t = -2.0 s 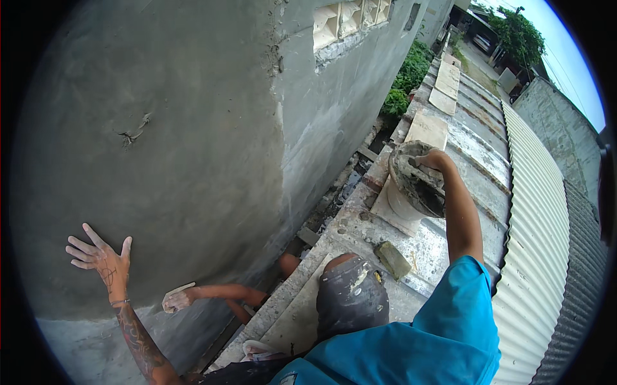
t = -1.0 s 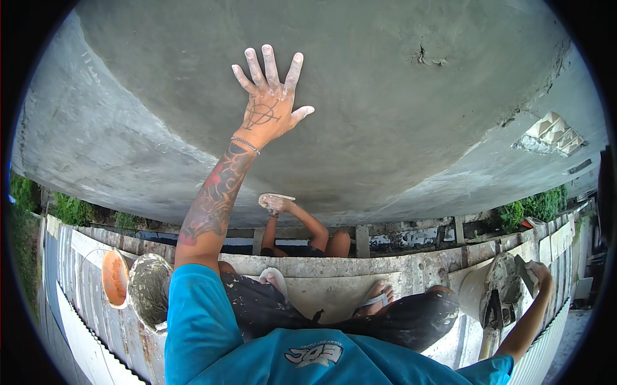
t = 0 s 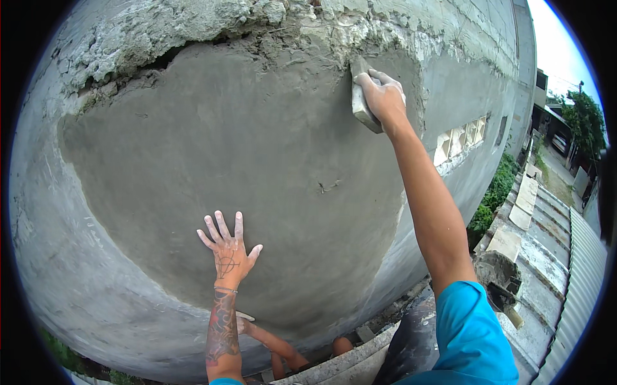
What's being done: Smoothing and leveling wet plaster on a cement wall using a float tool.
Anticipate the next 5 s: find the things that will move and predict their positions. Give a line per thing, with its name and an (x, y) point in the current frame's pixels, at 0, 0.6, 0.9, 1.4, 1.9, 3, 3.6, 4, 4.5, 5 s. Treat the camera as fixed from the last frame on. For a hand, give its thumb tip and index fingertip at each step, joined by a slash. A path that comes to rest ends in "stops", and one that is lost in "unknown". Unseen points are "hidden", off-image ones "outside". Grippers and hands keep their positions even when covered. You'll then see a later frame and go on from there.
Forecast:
gray rectangular plastering float: (364, 95) (336, 153) (380, 101) (326, 113) (331, 151) (335, 174) (327, 101) (353, 91) (356, 117) (374, 164)
right hand: (359, 79)/(372, 73) (325, 147)/(334, 129) (372, 87)/(379, 84) (316, 118)/(332, 89) (316, 142)/(330, 116) (324, 157)/(335, 132) (318, 96)/(333, 76) (341, 95)/(356, 79) (347, 111)/(362, 94) (367, 158)/(374, 141)

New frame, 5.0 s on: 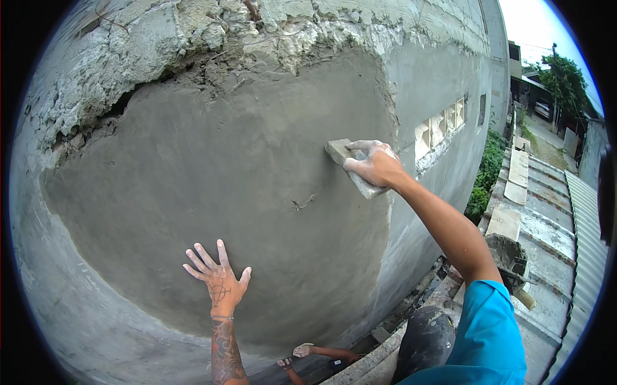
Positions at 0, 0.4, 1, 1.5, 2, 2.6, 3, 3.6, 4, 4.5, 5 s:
gray rectangular plastering float: (358, 168) (383, 149) (382, 135) (399, 103) (380, 99) (396, 111) (393, 148) (386, 83) (402, 89) (404, 197) (387, 189)
right hand: (349, 164)/(356, 144) (371, 142)/(375, 131) (378, 121)/(389, 109) (391, 90)/(399, 77) (374, 95)/(381, 80) (389, 104)/(391, 95) (383, 142)/(384, 130) (383, 76)/(386, 64) (393, 89)/(398, 76) (397, 188)/(400, 183) (385, 185)/(395, 169)

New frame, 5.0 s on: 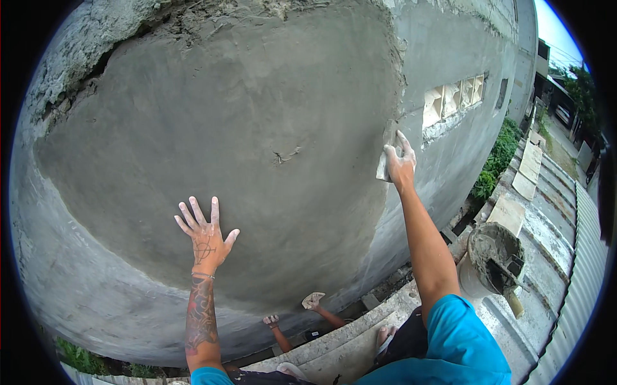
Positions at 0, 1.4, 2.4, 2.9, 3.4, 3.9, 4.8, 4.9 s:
gray rectangular plastering float: (389, 152) (345, 116) (390, 94) (318, 159) (347, 102) (294, 153) (361, 111) (353, 110)
right hand: (387, 147)/(400, 132) (338, 109)/(356, 96) (385, 79)/(392, 71) (313, 156)/(319, 126) (334, 97)/(347, 85) (287, 136)/(304, 111) (371, 100)/(364, 86) (360, 101)/(358, 85)

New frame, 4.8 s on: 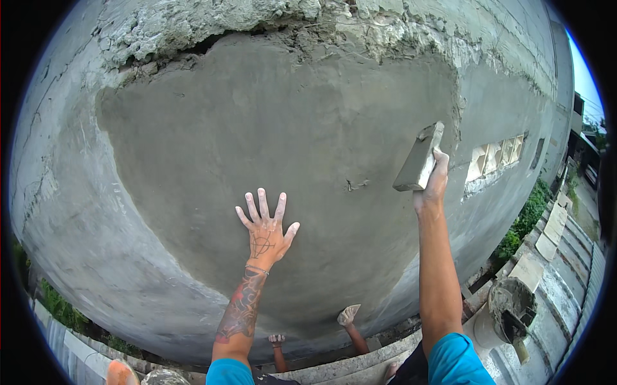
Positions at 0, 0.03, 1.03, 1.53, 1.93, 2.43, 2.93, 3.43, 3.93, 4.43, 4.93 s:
gray rectangular plastering float: (419, 158) (414, 156) (353, 133) (328, 182) (324, 186) (366, 144) (333, 149) (322, 153) (316, 113) (300, 187) (338, 160)
left hand: (293, 227)/(279, 196) (293, 227)/(279, 195) (310, 228)/(293, 190) unknown
right hand: (431, 150)/(424, 136) (423, 149)/(420, 135) (338, 138)/(364, 114) (320, 175)/(341, 146) (315, 173)/(340, 147) (347, 142)/(369, 124) (320, 157)/(345, 128) (310, 152)/(332, 116) (309, 118)/(332, 85) (292, 173)/(310, 137) (331, 162)/(349, 129)

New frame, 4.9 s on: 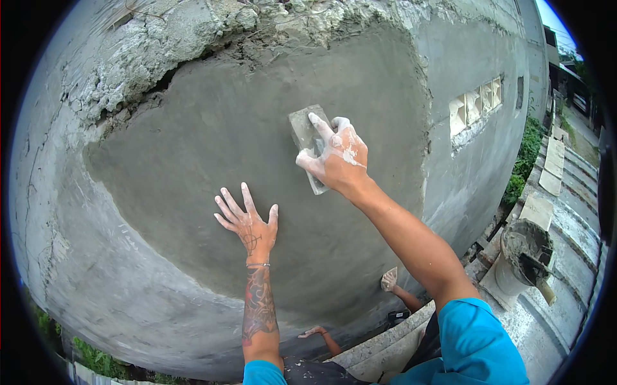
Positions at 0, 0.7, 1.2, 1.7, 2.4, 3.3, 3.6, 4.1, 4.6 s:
gray rectangular plastering float: (312, 149) (291, 143) (304, 170) (303, 185) (322, 124) (361, 174) (373, 77) (409, 201) (436, 195)
left hand: (276, 207)/(244, 184) (275, 213)/(223, 193) unknown
right hand: (306, 153)/(316, 117) (311, 157)/(295, 131) (321, 173)/(302, 149) (320, 187)/(290, 171) (310, 138)/(315, 103) (347, 153)/(350, 130) (360, 78)/(372, 61) (411, 185)/(405, 189) (436, 180)/(429, 182)

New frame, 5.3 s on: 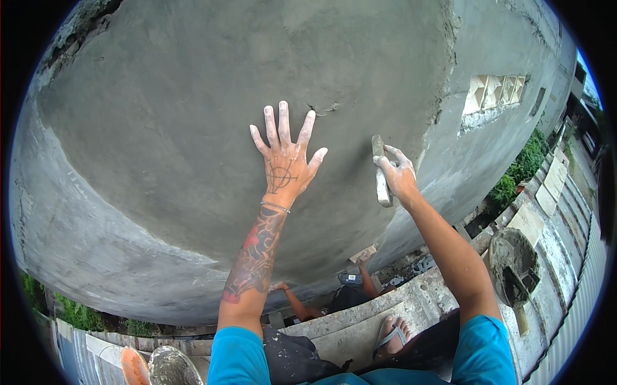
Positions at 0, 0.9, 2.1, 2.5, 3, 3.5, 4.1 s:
gray rectangular plastering float: (382, 171) (389, 166) (423, 134) (424, 129) (519, 216) (509, 266) (527, 255)
left hand: (322, 151)/(312, 113) (321, 151)/(321, 117) (304, 157)/(313, 123) (306, 153)/(314, 123) (289, 142)/(299, 108) (264, 171)/(264, 135) (211, 178)/(201, 149)
right hand: (375, 160)/(386, 148) (385, 157)/(395, 144) (427, 120)/(433, 112) (431, 114)/(434, 107) (513, 206)/(515, 195) (501, 253)/(509, 254) (522, 243)/(521, 252)

